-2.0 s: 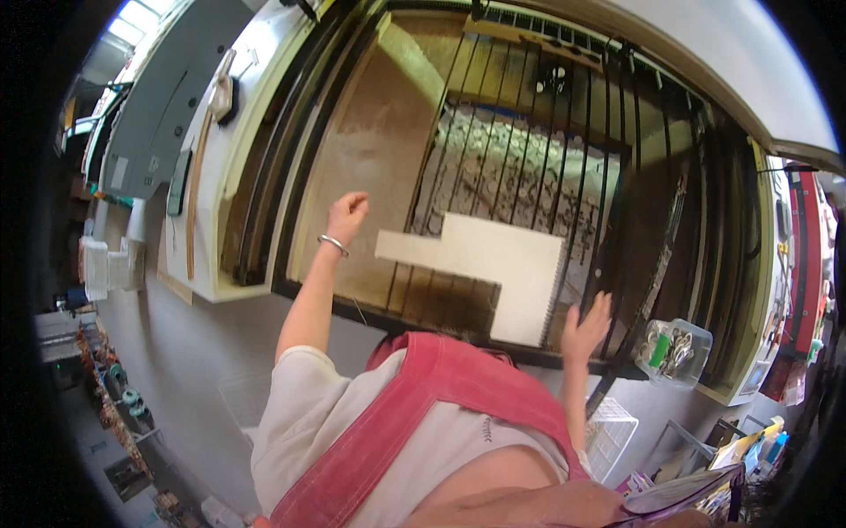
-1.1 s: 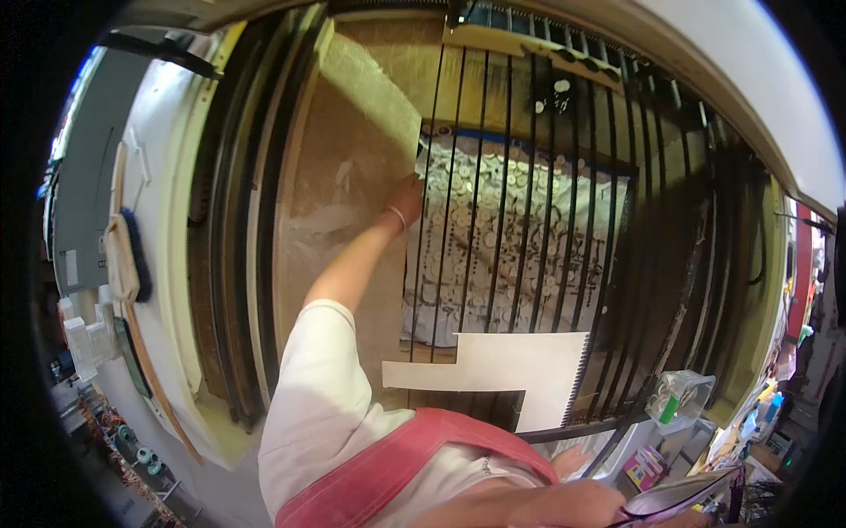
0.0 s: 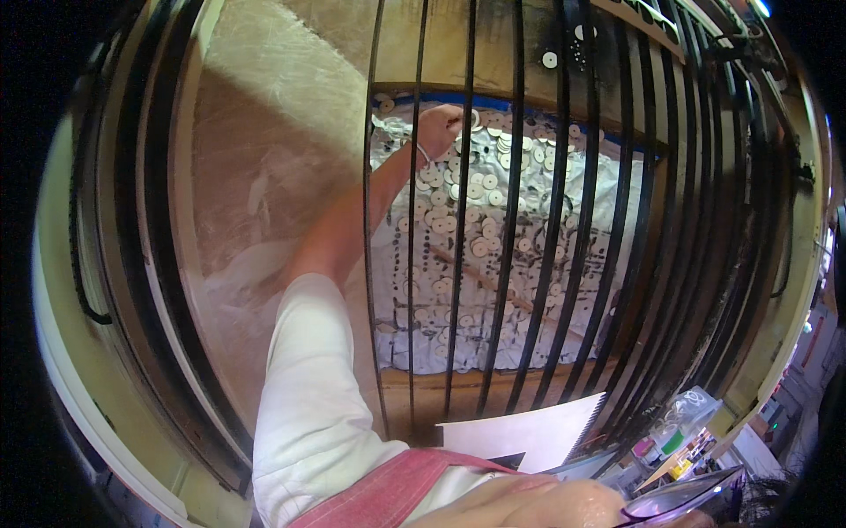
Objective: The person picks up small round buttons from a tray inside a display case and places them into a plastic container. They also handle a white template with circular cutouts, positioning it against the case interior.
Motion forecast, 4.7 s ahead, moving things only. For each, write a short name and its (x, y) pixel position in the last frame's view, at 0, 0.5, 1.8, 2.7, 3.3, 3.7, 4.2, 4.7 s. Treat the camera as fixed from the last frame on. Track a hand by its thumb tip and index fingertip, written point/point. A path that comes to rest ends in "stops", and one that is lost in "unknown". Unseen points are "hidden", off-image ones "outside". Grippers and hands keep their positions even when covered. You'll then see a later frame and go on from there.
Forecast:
white L-shaped template sheet with serrated edge: (521, 437) (521, 437) (521, 437) (521, 437) (521, 437) (521, 437) (527, 402) (526, 387)
small cream ring-shaped cutout piece: (469, 120) (473, 125) (311, 249) (465, 476) (524, 487) (512, 494) (553, 484) (543, 474)
left hand: (461, 122)/(467, 120) (467, 136)/(474, 124) (300, 254)/(297, 237) (461, 479)/(464, 465) (523, 493)/(523, 479) (510, 497)/(513, 484) (421, 447)/(420, 434) (392, 429)/(390, 413)
right hand: (553, 478)/(567, 479) (552, 479)/(566, 479) (566, 460)/(586, 450) (575, 469)/(575, 454) (536, 485)/(532, 476) (516, 496)/(518, 486) (562, 486)/(567, 476) (549, 478)/(554, 466)

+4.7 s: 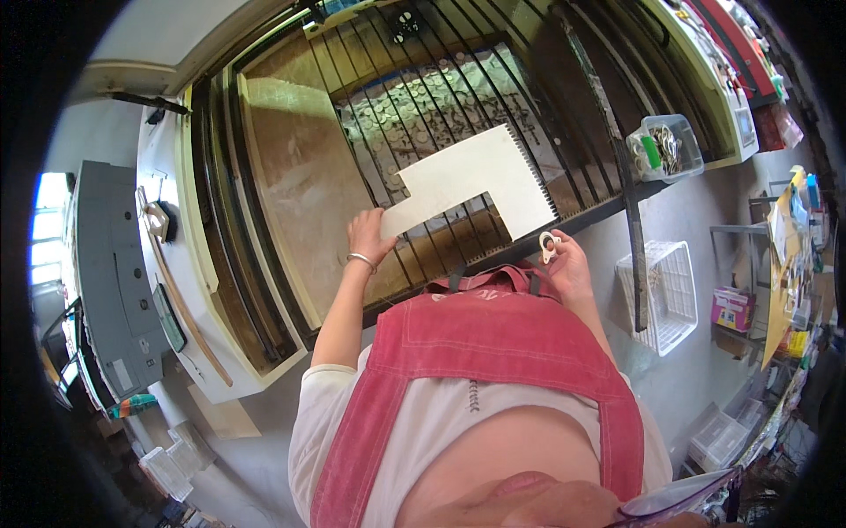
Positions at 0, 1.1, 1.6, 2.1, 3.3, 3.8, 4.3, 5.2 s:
white L-shaped template sheet with serrated edge: (471, 169) (393, 127) stops
left hand: (393, 238)/(381, 212) (410, 242)/(383, 225) (415, 250)/(385, 227) (416, 249)/(385, 225) (418, 249)/(385, 226) (418, 249)/(385, 226) (418, 250)/(385, 228) (400, 249)/(392, 250)
right hand: (556, 244)/(553, 232) (545, 237)/(542, 226) (558, 223)/(553, 215) (563, 225)/(562, 218) stops

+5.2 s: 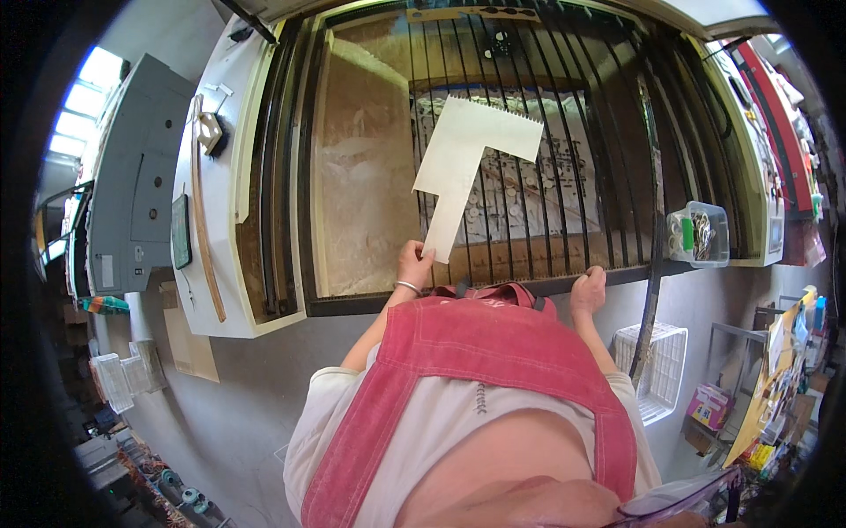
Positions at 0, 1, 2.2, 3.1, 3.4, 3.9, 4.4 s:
white L-shaped template sheet with serrated edge: (464, 137) (462, 120) (569, 154) (502, 172) (472, 155) (464, 140) (457, 136)
small cream ring-shaped cutout piece: hidden hidden hidden hidden (555, 245) (548, 250) (569, 273)
left hand: (432, 250)/(423, 248) (421, 195)/(421, 196) (440, 172)/(452, 168) (464, 240)/(465, 228) (434, 213)/(433, 209) (427, 187)/(427, 184) (422, 186)/(409, 171)
right hand: (588, 276)/(590, 272) (597, 269)/(592, 268) (578, 221)/(583, 228) (521, 230)/(518, 241) (567, 213)/(540, 217) (560, 238)/(551, 231) (573, 270)/(576, 257)

